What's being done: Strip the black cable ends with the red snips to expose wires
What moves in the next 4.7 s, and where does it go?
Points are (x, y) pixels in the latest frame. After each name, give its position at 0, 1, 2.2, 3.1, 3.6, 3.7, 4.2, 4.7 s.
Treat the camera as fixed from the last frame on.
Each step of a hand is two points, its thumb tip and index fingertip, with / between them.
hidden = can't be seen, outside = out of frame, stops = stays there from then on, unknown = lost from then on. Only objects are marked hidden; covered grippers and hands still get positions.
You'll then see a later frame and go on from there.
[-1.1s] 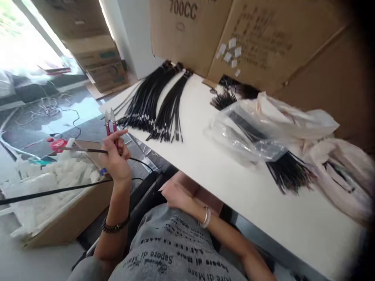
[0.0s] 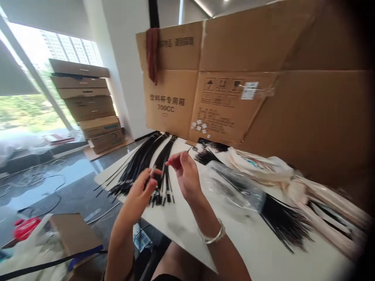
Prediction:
red snips: (152, 174) (247, 177) (234, 177) stops
single black cable: (144, 187) (220, 188) (223, 184) (225, 188) stops
left hand: (159, 175)/(160, 174) (224, 174)/(222, 181) (225, 178)/(224, 187) (227, 182)/(226, 191) (223, 180)/(230, 187) (224, 180)/(230, 187) (226, 181)/(231, 188) (226, 182)/(231, 190)
right hand: (182, 149)/(174, 159) (242, 177)/(248, 180) (230, 176)/(236, 179) (230, 179)/(238, 181) (233, 179)/(239, 180) stops

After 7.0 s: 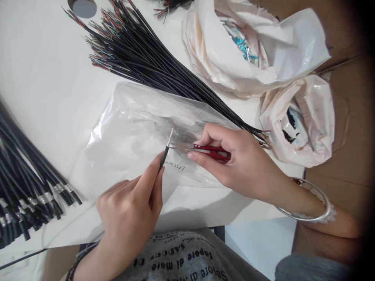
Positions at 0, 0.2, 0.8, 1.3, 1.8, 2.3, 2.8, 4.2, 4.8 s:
red snips: (199, 149) (197, 149) (196, 150) (194, 146) (194, 146) (196, 145) (200, 159) hidden (171, 226)
single black cable: (159, 172) (159, 171) (163, 167) (162, 164) (162, 163) (164, 163) (143, 178) (125, 214) (128, 211)
left hand: (156, 172)/(161, 155) (157, 171)/(160, 156) (157, 168)/(161, 159) (156, 166)/(159, 155) (155, 169)/(164, 156) (157, 166)/(164, 155) (147, 172)/(164, 194) (127, 214)/(139, 207) (126, 212)/(142, 223)
right hand: (191, 153)/(208, 157) (188, 154)/(203, 156) (188, 152)/(203, 154) (187, 149)/(200, 151) (186, 148)/(201, 148) (190, 145)/(203, 147) (187, 165)/(205, 160) unknown

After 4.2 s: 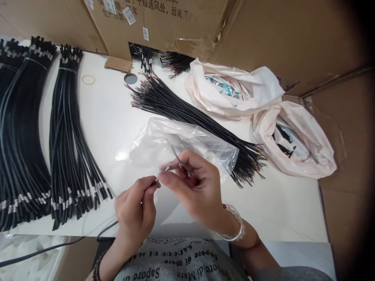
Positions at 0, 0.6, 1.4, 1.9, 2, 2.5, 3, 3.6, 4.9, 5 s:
red snips: (185, 169) (177, 184) (176, 191) (182, 174) (183, 170) (190, 153) (178, 169) (175, 179) (196, 154) (195, 158)
single black cable: (151, 186) (153, 185) (153, 190) (159, 175) (160, 171) (162, 155) (157, 169) (156, 182) (158, 164) (156, 174)
left hand: (152, 185)/(159, 183) (152, 183)/(160, 195) (151, 189)/(158, 192) (159, 175)/(163, 178) (161, 170)/(164, 174) (164, 154)/(164, 161) (154, 164)/(157, 181) (158, 175)/(152, 191) (158, 166)/(161, 166) (153, 171)/(157, 174)
right hand: (156, 177)/(176, 175) (173, 188)/(179, 178) (171, 192)/(179, 185) (175, 175)/(180, 175) (175, 170)/(181, 172) (182, 151)/(188, 156) (172, 172)/(179, 169) (175, 174)/(181, 179) (189, 154)/(197, 156) (187, 156)/(195, 157)

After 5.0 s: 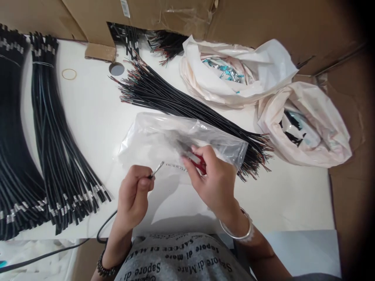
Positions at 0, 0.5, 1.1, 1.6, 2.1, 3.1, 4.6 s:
red snips: (192, 157) (172, 190) (173, 183) (175, 165) (185, 156) (178, 195) (172, 191)
single black cable: (149, 178) (151, 186) (152, 181) (153, 168) (152, 168) (145, 197) (150, 192)
left hand: (145, 175)/(151, 178) (149, 183)/(152, 186) (151, 182)/(152, 186) (157, 165)/(156, 172) (156, 165)/(155, 170) (152, 195)/(146, 196) (143, 190)/(153, 208)
right hand: (183, 155)/(192, 155) (166, 193)/(173, 185) (166, 186)/(172, 177) (166, 166)/(174, 170) (177, 154)/(185, 160) (172, 199)/(180, 188) (168, 196)/(176, 187)

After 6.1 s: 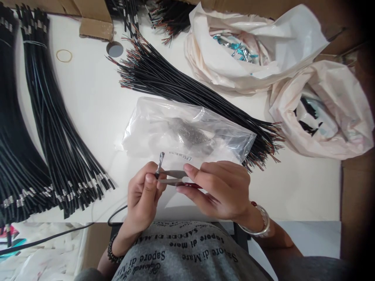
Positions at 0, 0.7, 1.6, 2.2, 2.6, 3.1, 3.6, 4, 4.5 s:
red snips: (182, 180) (187, 181) (184, 169) (186, 170) (182, 180) stops
single black cable: (156, 177) (161, 176) (161, 174) (162, 177) (158, 187) (159, 187) (160, 184) stops
left hand: (147, 174)/(158, 188) (156, 171)/(166, 186) (156, 169)/(164, 188) (159, 171)/(160, 194) (159, 179)/(159, 197) (156, 180)/(160, 196) (157, 177)/(157, 197) (155, 177)/(157, 195) (156, 176)/(159, 194)
right hand: (179, 185)/(184, 171) (183, 187)/(188, 174) (178, 175)/(183, 169) (182, 175)/(184, 169) (182, 185)/(184, 177) (182, 186)/(182, 177) (179, 185)/(181, 177) (184, 186)/(187, 175) (181, 188)/(184, 173)

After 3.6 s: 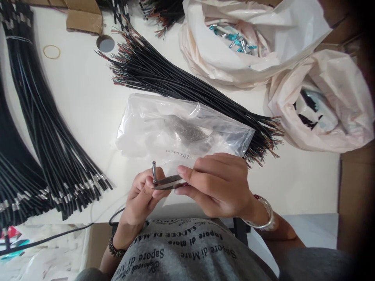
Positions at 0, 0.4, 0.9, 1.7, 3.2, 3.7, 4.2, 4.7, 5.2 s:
red snips: (178, 182) (181, 181) (178, 182) (178, 180) (180, 164) (186, 149) (185, 148) (183, 158) (183, 159)
single black cable: (155, 184) (152, 183) (154, 183) (155, 182) (156, 163) (158, 155) (156, 150) (157, 154) (160, 154)
left hand: (152, 178)/(153, 198) (149, 178)/(152, 196) (151, 176)/(155, 194) (152, 174)/(154, 196) (151, 160)/(156, 178) (162, 147)/(161, 165) (158, 144)/(160, 158) (159, 151)/(164, 162) (164, 151)/(166, 162)
right hand: (174, 185)/(176, 177) (179, 186)/(182, 175) (176, 188)/(180, 173) (175, 187)/(177, 173) (173, 166)/(179, 167) (177, 149)/(189, 155) (176, 148)/(186, 153) (175, 159)/(183, 159) (175, 158)/(181, 156)

